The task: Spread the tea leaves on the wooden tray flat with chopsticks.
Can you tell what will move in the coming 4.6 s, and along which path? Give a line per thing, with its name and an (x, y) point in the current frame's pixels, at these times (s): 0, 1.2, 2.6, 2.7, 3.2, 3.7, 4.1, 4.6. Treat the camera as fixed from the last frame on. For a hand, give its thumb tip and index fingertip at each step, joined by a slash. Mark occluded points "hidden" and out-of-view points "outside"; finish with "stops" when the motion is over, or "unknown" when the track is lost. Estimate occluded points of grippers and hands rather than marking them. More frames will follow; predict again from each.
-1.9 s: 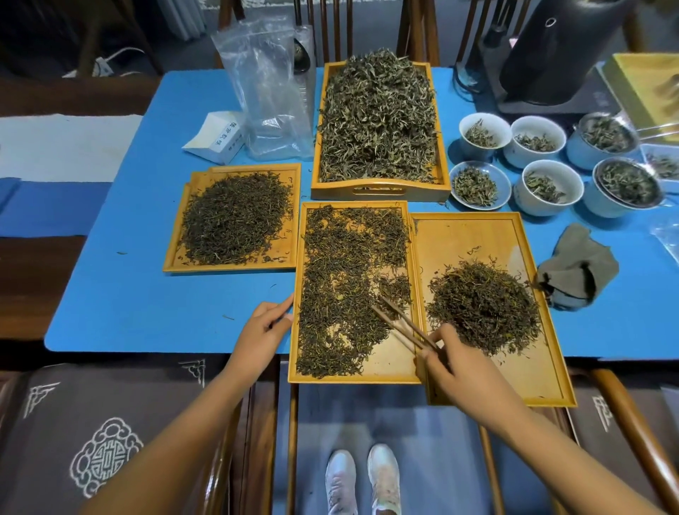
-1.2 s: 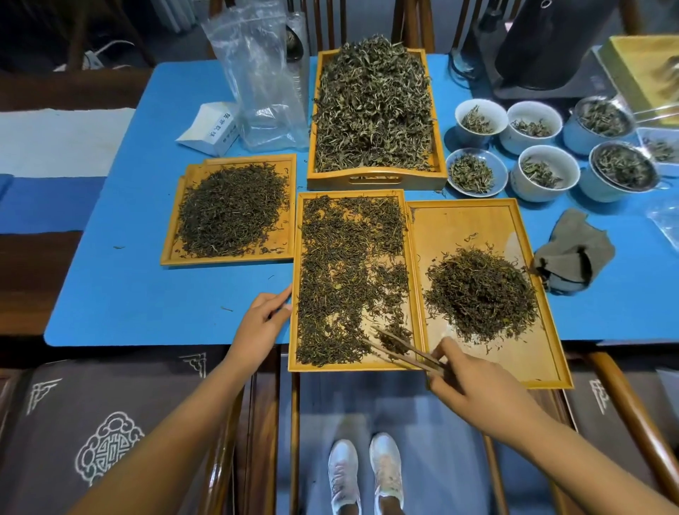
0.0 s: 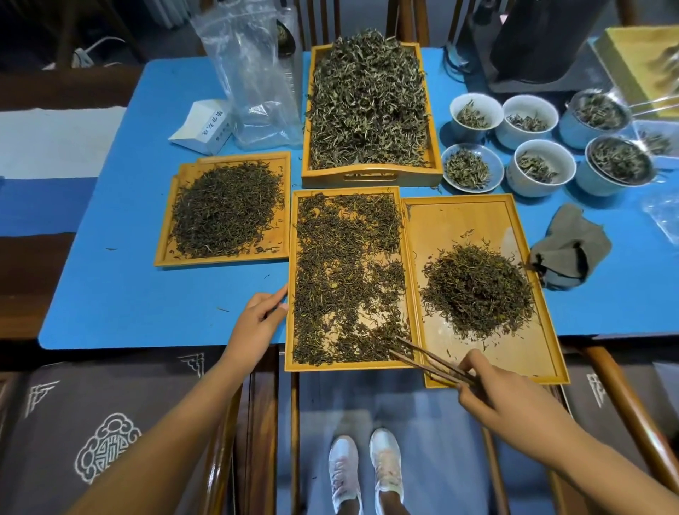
wooden tea tongs: (435, 365) (374, 313) (369, 322) (357, 310) (378, 320) (413, 289) (409, 251) (416, 268)
right hand: (452, 385)/(460, 374) (390, 330)/(401, 326) (385, 340)/(396, 333) (374, 331)/(383, 326) (396, 338)/(406, 332) (425, 308)/(434, 305) (419, 268)/(430, 267) (426, 288)/(437, 286)

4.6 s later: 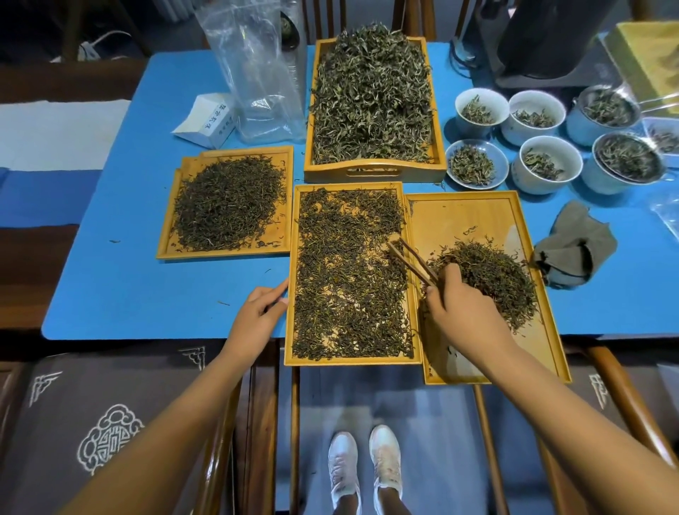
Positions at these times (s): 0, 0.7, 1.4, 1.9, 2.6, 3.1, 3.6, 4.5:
wooden tea tongs: (417, 264) (487, 267) (525, 298) (520, 310) (513, 330) (505, 334) (501, 359) (490, 318)
left hand: (286, 295)/(287, 275) (351, 298)/(352, 272) (421, 326)/(418, 303) (418, 315)/(418, 295) stops
right hand: (428, 284)/(439, 283) (493, 288)/(508, 287) (544, 319)/(551, 313) (543, 327)/(551, 319) (535, 344)/(538, 333) (527, 349)/(526, 335) (525, 372)/(534, 359) (513, 331)/(516, 317)

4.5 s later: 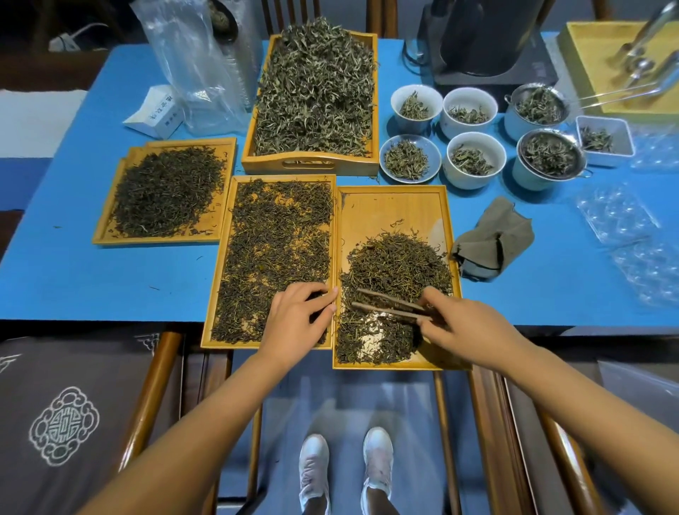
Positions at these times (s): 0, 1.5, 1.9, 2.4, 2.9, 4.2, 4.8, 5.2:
wooden tea tongs: (396, 306) (396, 217) (390, 229) (396, 257) (402, 318) (465, 319) (479, 347) (465, 341)
right hand: (414, 318)/(421, 306) (407, 226)/(418, 222) (402, 240)/(413, 235) (409, 267)/(417, 261) (419, 331)/(427, 320) (489, 342)/(493, 334) (507, 371)/(502, 358) (489, 360)/(483, 345)

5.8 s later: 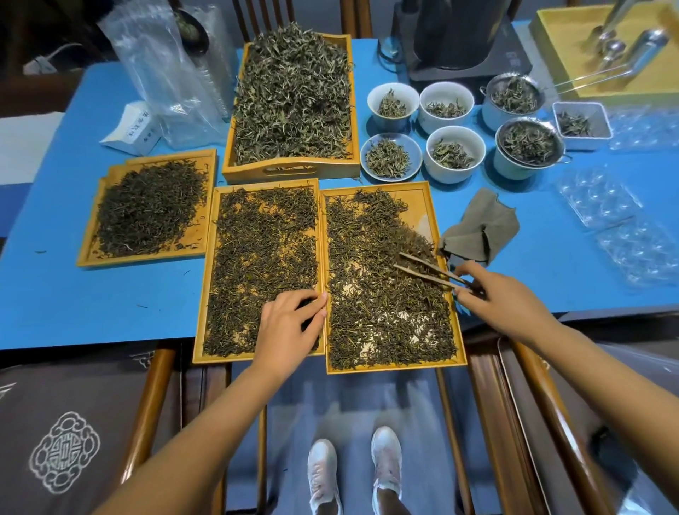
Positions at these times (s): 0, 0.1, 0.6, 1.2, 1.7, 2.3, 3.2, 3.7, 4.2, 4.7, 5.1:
wooden tea tongs: (437, 274) (434, 265) (432, 247) (427, 239) (438, 220) (419, 212) (408, 249) (396, 285) (478, 236) (495, 225) (489, 227)
left hand: (322, 312)/(326, 293) (322, 312)/(326, 293) (322, 313)/(326, 294) (322, 312)/(326, 293) (322, 312)/(327, 295) (322, 312)/(328, 295) (322, 314)/(327, 296) (322, 311)/(326, 294) (320, 302)/(322, 289) (288, 297)/(290, 283) (294, 302)/(295, 286)
right hand: (453, 291)/(453, 278) (451, 285)/(451, 272) (449, 266)/(450, 255) (444, 258)/(446, 249) (452, 236)/(463, 231) (426, 226)/(435, 226) (418, 267)/(428, 264) (410, 303)/(419, 298) (479, 260)/(481, 262) (500, 247)/(508, 247) (492, 249)/(505, 245)

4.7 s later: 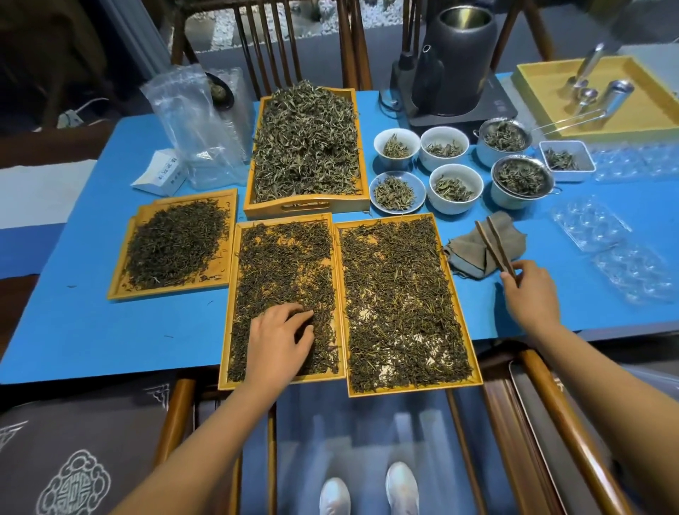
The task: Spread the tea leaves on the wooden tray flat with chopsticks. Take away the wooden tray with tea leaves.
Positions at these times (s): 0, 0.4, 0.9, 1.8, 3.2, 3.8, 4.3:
wooden tea tongs: (498, 251) (492, 252) (487, 245) (500, 272) (500, 272) (500, 272) hidden
wooden tray of tea leaves: (284, 298) (284, 298) (284, 298) (286, 298) (289, 319) (286, 306) (190, 241)
wooden tray of tea leaves: (401, 303) (401, 303) (401, 303) (401, 301) (405, 307) (407, 292) (347, 203)
left hand: (309, 323)/(309, 309) (314, 327)/(314, 312) (294, 318)/(292, 300) (217, 344)/(236, 371) (220, 345)/(241, 372) (212, 336)/(232, 347) (79, 282)/(113, 327)
right hand: (504, 270)/(512, 270) (497, 273)/(508, 269) (473, 265)/(481, 255) (470, 325)/(454, 353) (469, 322)/(453, 342) (478, 306)/(453, 331) (432, 200)/(408, 245)

